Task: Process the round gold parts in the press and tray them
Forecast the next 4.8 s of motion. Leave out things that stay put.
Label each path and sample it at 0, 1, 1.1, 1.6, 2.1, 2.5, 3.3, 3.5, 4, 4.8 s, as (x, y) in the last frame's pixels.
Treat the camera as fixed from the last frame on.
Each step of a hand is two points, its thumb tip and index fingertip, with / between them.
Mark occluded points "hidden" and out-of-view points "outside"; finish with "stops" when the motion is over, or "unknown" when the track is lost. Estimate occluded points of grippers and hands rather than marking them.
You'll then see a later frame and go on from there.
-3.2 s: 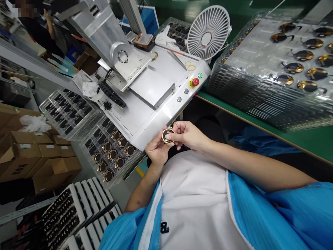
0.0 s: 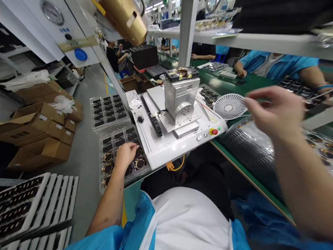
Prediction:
round gold watch case: (182, 72) (231, 96) (239, 112) (222, 136) (213, 149) (201, 167) (190, 171) (190, 171) (198, 172) (181, 178)
round gold watch case: (136, 149) (189, 71) (190, 69) (211, 55) stops
black round display with ribbon cable: hidden hidden hidden hidden hidden hidden (286, 124) (293, 124) (205, 155) (183, 158)
left hand: (138, 146)/(139, 147) (181, 72)/(182, 76) (183, 74)/(182, 78) (190, 99)/(186, 80) (190, 170)/(189, 163) (198, 171)/(195, 160) (191, 177)/(188, 166) (190, 176)/(188, 167) (197, 180)/(197, 158) (181, 186)/(180, 159)
right hand: (243, 99)/(244, 96) (223, 105)/(225, 97) (232, 119)/(233, 113) (211, 143)/(215, 129) (206, 152)/(207, 140) (194, 181)/(196, 158) (282, 127)/(282, 128) (294, 126)/(292, 124) (207, 155)/(206, 158) (195, 125)/(202, 125)

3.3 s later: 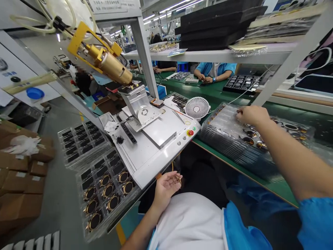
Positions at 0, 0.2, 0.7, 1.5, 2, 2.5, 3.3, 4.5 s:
round gold watch case: (178, 178) (178, 178) (182, 178) (170, 188) (185, 190) (183, 188) (176, 179) (174, 180)
black round display with ribbon cable: (240, 113) (244, 112) (186, 158) (169, 168) (181, 163) (183, 167) (178, 177) (174, 180)
left hand: (180, 184)/(177, 173) (180, 183)/(176, 174) (184, 185)/(181, 163) (171, 197)/(167, 169) (192, 201)/(186, 172) (188, 197)/(185, 176) (180, 189)/(173, 172) (178, 192)/(169, 174)
right hand: (238, 116)/(239, 117) (245, 113)/(244, 111) (188, 158)/(187, 161) (174, 132)/(179, 130) (178, 164)/(177, 164) (180, 171)/(181, 169) (175, 181)/(182, 175) (169, 184)/(178, 178)

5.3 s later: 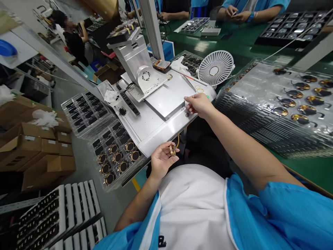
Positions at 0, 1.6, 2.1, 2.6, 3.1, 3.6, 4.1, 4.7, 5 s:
round gold watch case: (172, 150) (125, 145) hidden hidden hidden hidden hidden hidden hidden
round gold watch case: (120, 31) (120, 31) (120, 31) (120, 31) outside (211, 77) (200, 112) (190, 144) (186, 144)
round gold watch case: (113, 149) hidden (115, 153) (114, 142) (94, 91) (137, 30) outside stops
black round display with ribbon cable: (171, 150) (125, 145) hidden hidden hidden hidden hidden hidden hidden
left hand: (178, 159)/(171, 144) (131, 143)/(126, 136) (120, 150)/(119, 148) (119, 147)/(122, 147) (109, 105)/(112, 108) (150, 49)/(147, 46) (162, 117)/(155, 100) (187, 151)/(186, 137) (187, 148)/(184, 137)

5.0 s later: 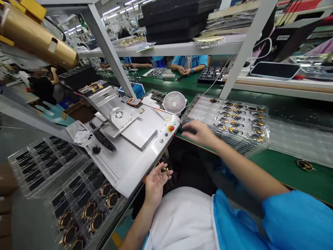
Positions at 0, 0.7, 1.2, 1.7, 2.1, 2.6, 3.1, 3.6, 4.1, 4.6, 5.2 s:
round gold watch case: (164, 172) (161, 179) (168, 181) (161, 185) (159, 185) (168, 186) (170, 186) (168, 183) (158, 180) (157, 182) (157, 183)
black round display with ribbon cable: hidden (211, 100) (167, 162) (162, 168) (159, 169) (159, 164) (164, 161) (166, 163) (158, 179) (158, 180) (157, 183)
left hand: (166, 175)/(162, 164) (163, 183)/(159, 175) (172, 191)/(168, 164) (160, 190)/(161, 169) (160, 194)/(158, 170) (177, 195)/(158, 166) (179, 198)/(167, 173) (174, 193)/(164, 170) (164, 189)/(153, 175) (165, 193)/(150, 178) (164, 193)/(150, 177)
right hand: (182, 134)/(183, 129) (204, 102)/(210, 102) (167, 162)/(165, 161) (164, 169)/(167, 171) (153, 129)/(159, 128) (157, 166)/(158, 165) (161, 164)/(163, 162) (163, 165)/(169, 165) (156, 185)/(164, 174) (156, 184)/(162, 176) (152, 186)/(160, 175)

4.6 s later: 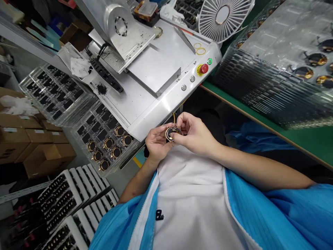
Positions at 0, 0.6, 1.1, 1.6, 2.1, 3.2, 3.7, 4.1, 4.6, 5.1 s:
round gold watch case: (172, 134) (172, 135) (169, 132) (165, 130) (167, 127) (160, 131) (124, 139) hidden hidden hidden
round gold watch case: (119, 131) (119, 131) (119, 131) (119, 131) (119, 131) (119, 131) (117, 135) (115, 138) (69, 139) hidden
black round display with ribbon cable: (173, 133) (172, 135) (169, 132) (164, 131) (167, 127) (160, 131) (124, 139) hidden hidden hidden
left hand: (179, 146)/(164, 129) (178, 146)/(163, 127) (173, 139)/(164, 127) (172, 138)/(157, 122) (176, 133)/(157, 117) (170, 132)/(168, 126) (128, 139)/(126, 133) (119, 135)/(123, 136) (84, 146)/(91, 146) outside
right hand: (171, 137)/(179, 129) (166, 138)/(176, 127) (163, 137)/(175, 132) (176, 63)/(184, 67) (162, 125)/(175, 125) unknown

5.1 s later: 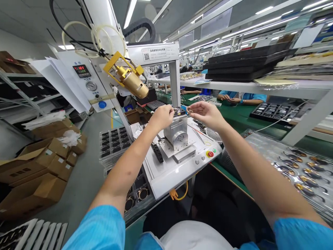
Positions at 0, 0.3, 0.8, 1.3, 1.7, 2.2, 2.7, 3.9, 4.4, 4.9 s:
round gold watch case: (189, 110) (218, 140) (212, 162) (207, 178) (202, 195) (196, 197) (195, 195) (192, 197) (190, 203) (201, 205)
black round display with ribbon cable: hidden hidden hidden hidden hidden hidden hidden (194, 184) (186, 181) (197, 177)
left hand: (172, 112)/(173, 115) (179, 119)/(178, 115) (177, 161)/(175, 149) (194, 196)/(192, 187) (197, 200)/(195, 186) (194, 201)/(192, 190) (194, 199)/(191, 190) (192, 204)/(192, 186) (195, 217)/(185, 183) (207, 225)/(199, 187)
right hand: (188, 116)/(190, 109) (217, 146)/(217, 139) (208, 165)/(211, 151) (205, 186)/(204, 171) (198, 210)/(199, 187) (304, 151)/(296, 149) unknown

